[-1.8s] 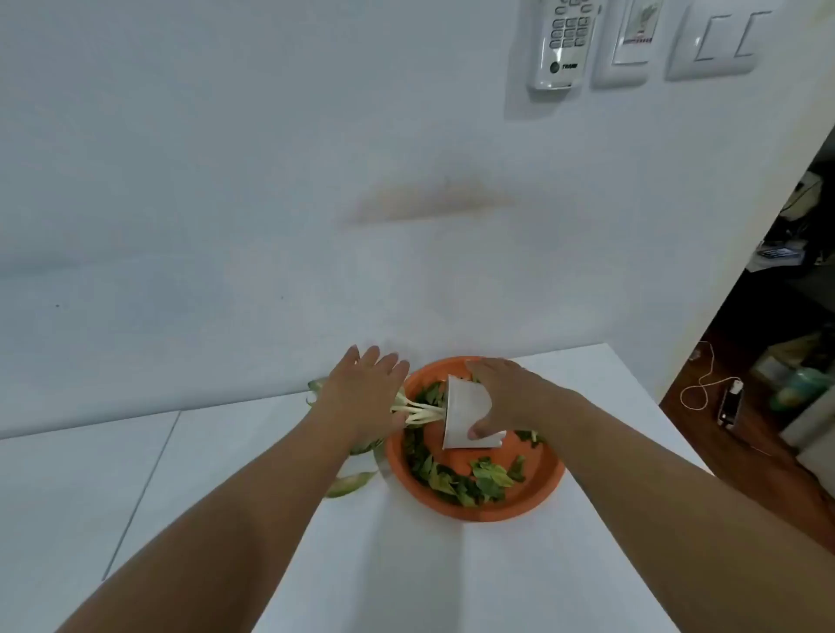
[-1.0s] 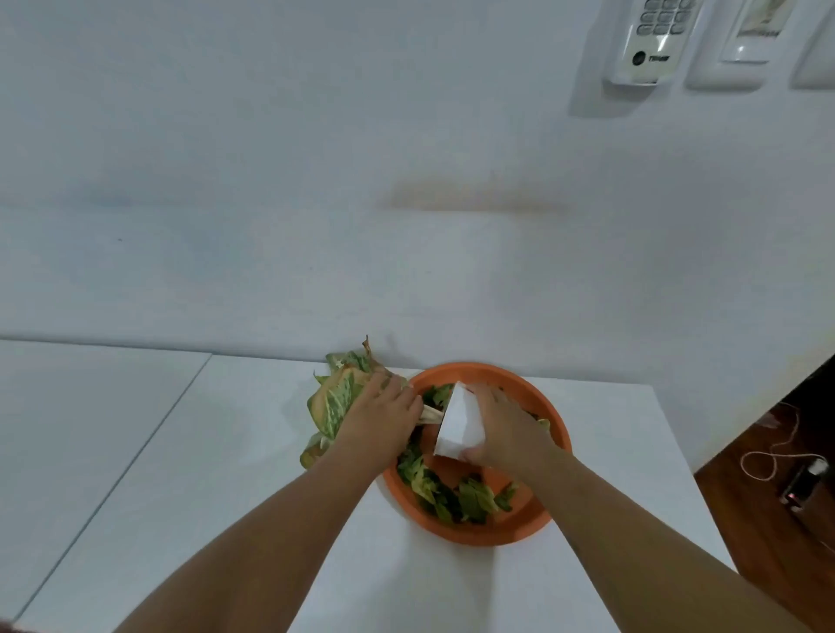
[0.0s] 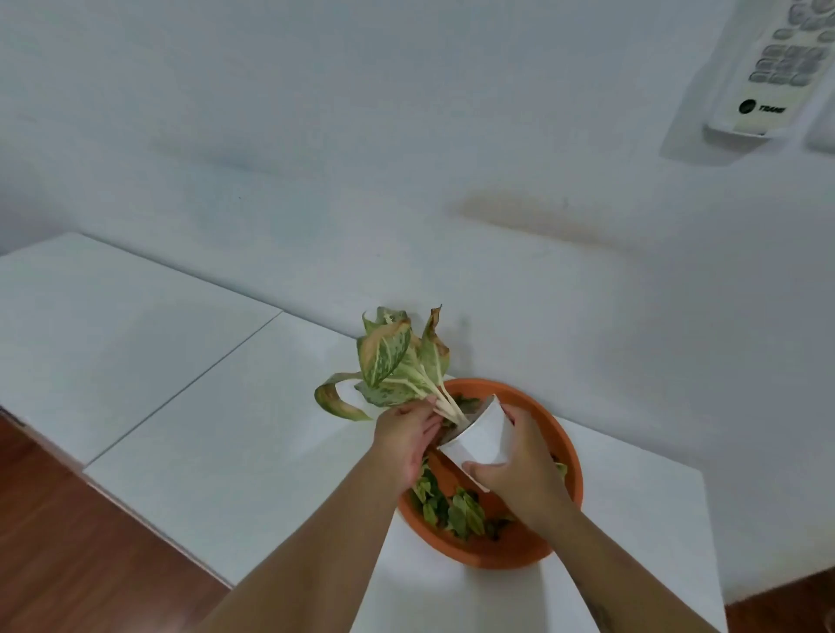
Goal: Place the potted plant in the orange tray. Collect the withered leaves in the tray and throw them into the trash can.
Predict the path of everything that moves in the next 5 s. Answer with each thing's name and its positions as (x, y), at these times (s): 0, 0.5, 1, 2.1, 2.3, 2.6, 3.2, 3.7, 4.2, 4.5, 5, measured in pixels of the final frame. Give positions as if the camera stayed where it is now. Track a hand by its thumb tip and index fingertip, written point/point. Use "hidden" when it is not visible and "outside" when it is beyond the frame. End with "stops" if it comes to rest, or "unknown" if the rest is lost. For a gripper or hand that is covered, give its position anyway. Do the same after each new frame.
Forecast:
handful of withered leaves: (428, 496) (428, 496) (428, 496) (439, 508) (443, 513) (444, 504) (444, 505) (443, 500) (433, 459) (446, 459) (439, 464)
handful of yellow-green withered leaves: (466, 514) (466, 514) (466, 514) (467, 514) (474, 514) (477, 507) (474, 514) (476, 510) (503, 481) (502, 478) (497, 495)
left hand: (439, 397)/(438, 400) (463, 384)/(461, 383) (474, 395)/(468, 382) (452, 500)/(446, 446) (452, 507)/(451, 476) (454, 518)/(446, 447) (456, 535)/(453, 466) (437, 504)/(447, 495) (441, 469)/(452, 459) (445, 457)/(451, 444) (432, 459)/(438, 446)
right hand: (458, 464)/(500, 401) (461, 461)/(504, 405) (456, 466)/(501, 414) (483, 501)/(496, 471) (475, 506)/(476, 481) (460, 524)/(479, 470) (461, 540)/(466, 482) (486, 512)/(464, 499) (493, 479)/(488, 484) (496, 468)/(494, 468) (491, 484)/(486, 479)

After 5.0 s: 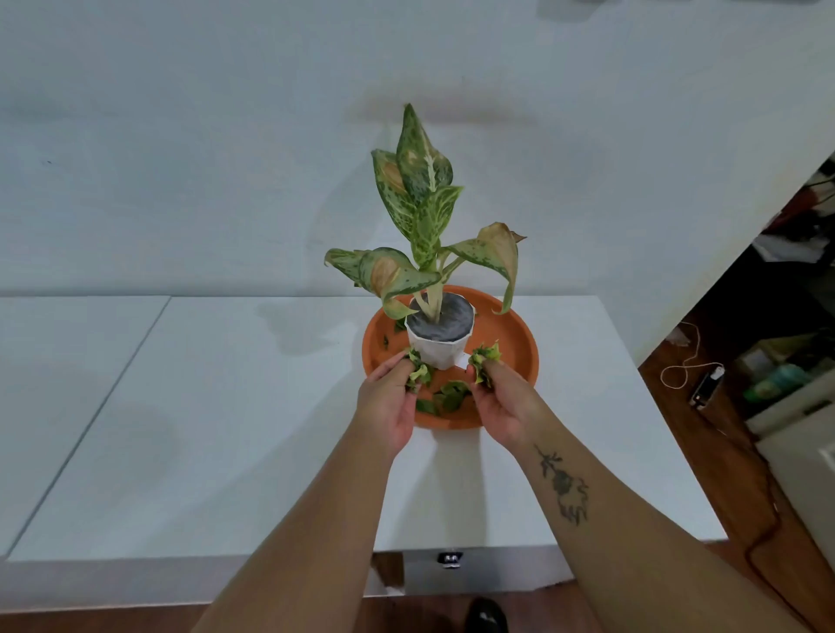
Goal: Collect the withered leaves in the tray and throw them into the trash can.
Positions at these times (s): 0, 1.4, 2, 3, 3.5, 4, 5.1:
handful of withered leaves: (416, 371) (548, 376) (675, 375) (679, 410) (632, 464) (611, 501) (607, 508)
handful of yellow-green withered leaves: (484, 363) (636, 355) (757, 367) (738, 397) (680, 446) (633, 492) (615, 506)
left hand: (417, 363)/(415, 351) (554, 363)/(549, 356) (703, 363)/(689, 358) (693, 399)/(694, 393) (645, 450)/(646, 443) (618, 488)/(618, 484) (643, 463)/(647, 464)
right hand: (475, 358)/(471, 355) (622, 351)/(617, 350) (748, 361)/(740, 359) (736, 394)/(736, 392) (676, 442)/(676, 439) (637, 491)/(634, 489) (665, 451)/(656, 449)

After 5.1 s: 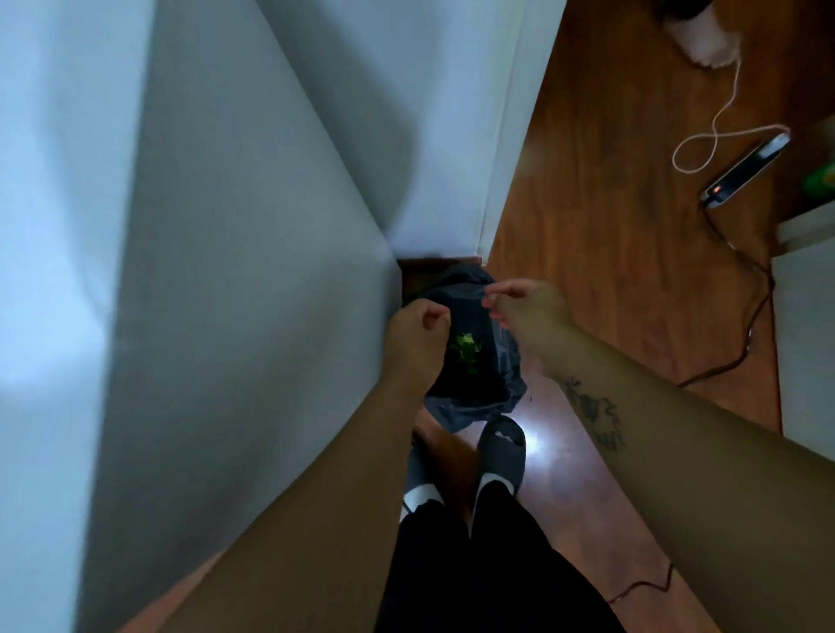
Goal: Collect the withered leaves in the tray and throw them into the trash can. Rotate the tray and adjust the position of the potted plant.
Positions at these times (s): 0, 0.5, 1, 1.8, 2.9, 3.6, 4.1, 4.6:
left hand: (443, 318)/(451, 320) (428, 275)/(403, 224) outside outside outside outside outside outside
right hand: (498, 298)/(484, 293) (536, 285)/(533, 244) (242, 116)/(250, 25) outside outside outside outside outside

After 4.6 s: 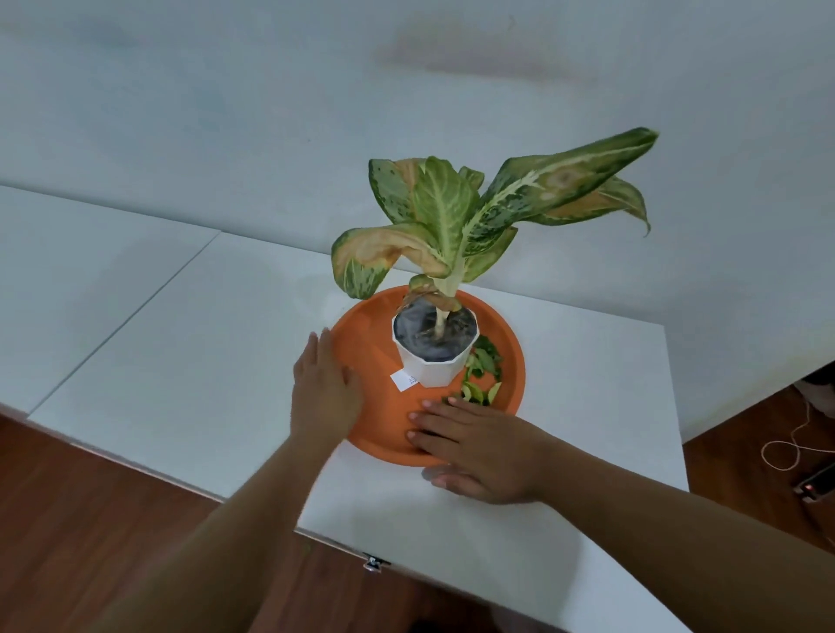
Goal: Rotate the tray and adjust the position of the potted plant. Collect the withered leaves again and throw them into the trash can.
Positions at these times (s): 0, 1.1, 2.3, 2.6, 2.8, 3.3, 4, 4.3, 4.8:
leafy plant in white pot: (434, 332) (446, 334) (418, 331) (415, 331) (440, 323) stops
bunch of dark green leaf scraps: hidden (443, 428) (443, 428) (443, 428) (443, 428) (443, 428) (428, 416) (431, 412) (425, 405)
bunch of green and yellow leaf scraps: (480, 376) (475, 398) (465, 399) (462, 402) (463, 403) (464, 407) (461, 412) (460, 411) (454, 407)
left hand: (345, 368)/(324, 333) (455, 374)/(420, 307) (437, 368)/(392, 313) (432, 366)/(387, 309) (430, 375)/(371, 310) (369, 393)/(371, 361) (450, 436)/(434, 383) (447, 436)/(448, 385) (430, 419)/(437, 401)
right hand: (432, 469)/(415, 429) (481, 419)/(475, 370) (466, 400)/(470, 395) (463, 391)/(457, 367) (463, 403)/(452, 387) (484, 394)/(475, 375) (469, 425)/(458, 377) (462, 432)/(450, 386) (458, 413)/(452, 399)

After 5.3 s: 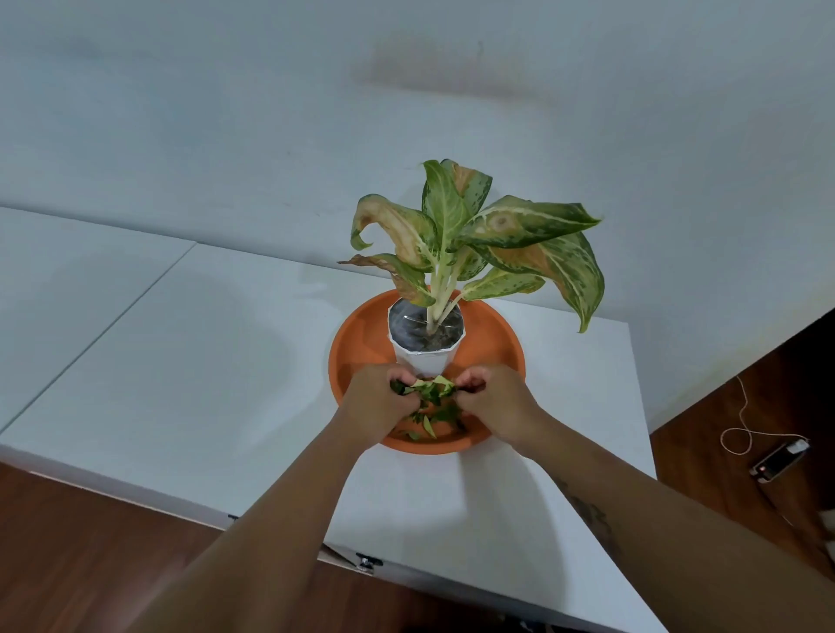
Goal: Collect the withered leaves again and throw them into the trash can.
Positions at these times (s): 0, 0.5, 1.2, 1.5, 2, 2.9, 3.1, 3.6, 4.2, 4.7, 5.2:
bunch of dark green leaf scraps: (410, 388) (414, 368) (409, 366) (420, 368) (472, 373) (665, 432) (663, 457) (624, 524) (592, 551) stops
bunch of green and yellow leaf scraps: (445, 388) (467, 363) (472, 361) (485, 361) (534, 360) (717, 419) (714, 448) (661, 530) (602, 563) stops
left hand: (415, 397)/(418, 390) (417, 370)/(424, 366) (411, 365)/(424, 355) (423, 368)/(436, 358) (489, 375)/(501, 370) (724, 440)/(742, 434) (713, 463)/(721, 457) (652, 523)/(670, 522) (610, 551)/(603, 542) (637, 524)/(643, 529) (751, 426)/(748, 436)
right hand: (456, 395)/(449, 390) (459, 376)/(456, 371) (460, 370)/(456, 363) (475, 370)/(472, 364) (545, 369)/(535, 364) (774, 436)/(781, 432) (762, 460)/(771, 457) (681, 535)/(682, 531) (629, 570)/(624, 559) (670, 538)/(672, 536) (777, 405)/(771, 399)

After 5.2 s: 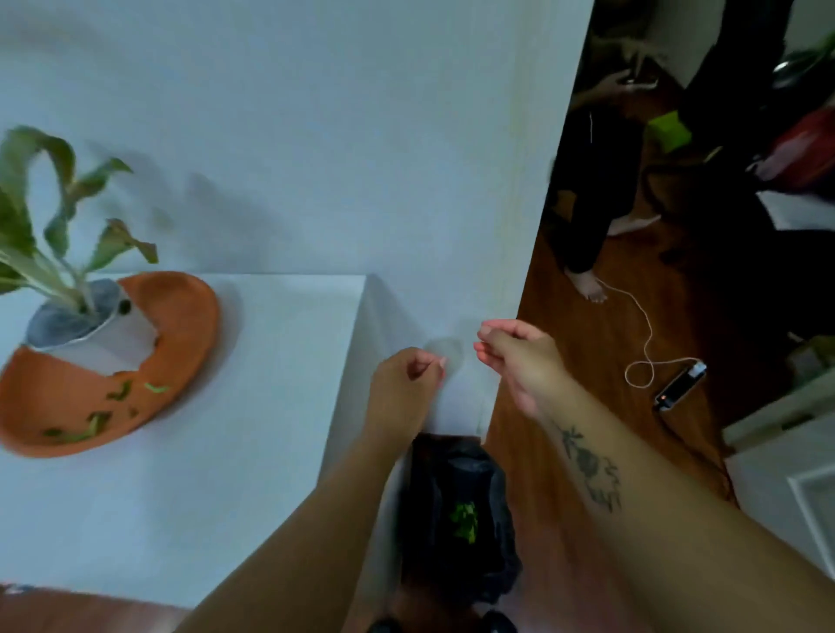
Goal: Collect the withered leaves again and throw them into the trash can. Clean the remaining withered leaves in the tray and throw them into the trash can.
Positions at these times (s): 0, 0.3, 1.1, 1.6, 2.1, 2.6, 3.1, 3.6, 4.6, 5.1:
pinch of small leaf bits: (99, 419) (99, 419) (99, 419) (142, 391) (116, 417) (136, 417) (127, 413) (131, 409) (125, 397) (122, 395)
left hand: (440, 362)/(442, 373) (339, 354)/(345, 360) outside/(8, 389) (0, 390)/(37, 362) (13, 388)/(31, 363) (91, 420)/(106, 384) (107, 423)/(117, 399) (104, 408)/(116, 405) (105, 403)/(111, 399) (102, 400)/(107, 396)
right hand: (482, 334)/(481, 329) (398, 325)/(398, 318) (104, 374)/(100, 376) (34, 451)/(62, 424) (61, 431)/(99, 400) (118, 419)/(129, 388) (117, 411)/(116, 404) (113, 406)/(118, 403) (110, 398)/(105, 403) (105, 395)/(106, 394)

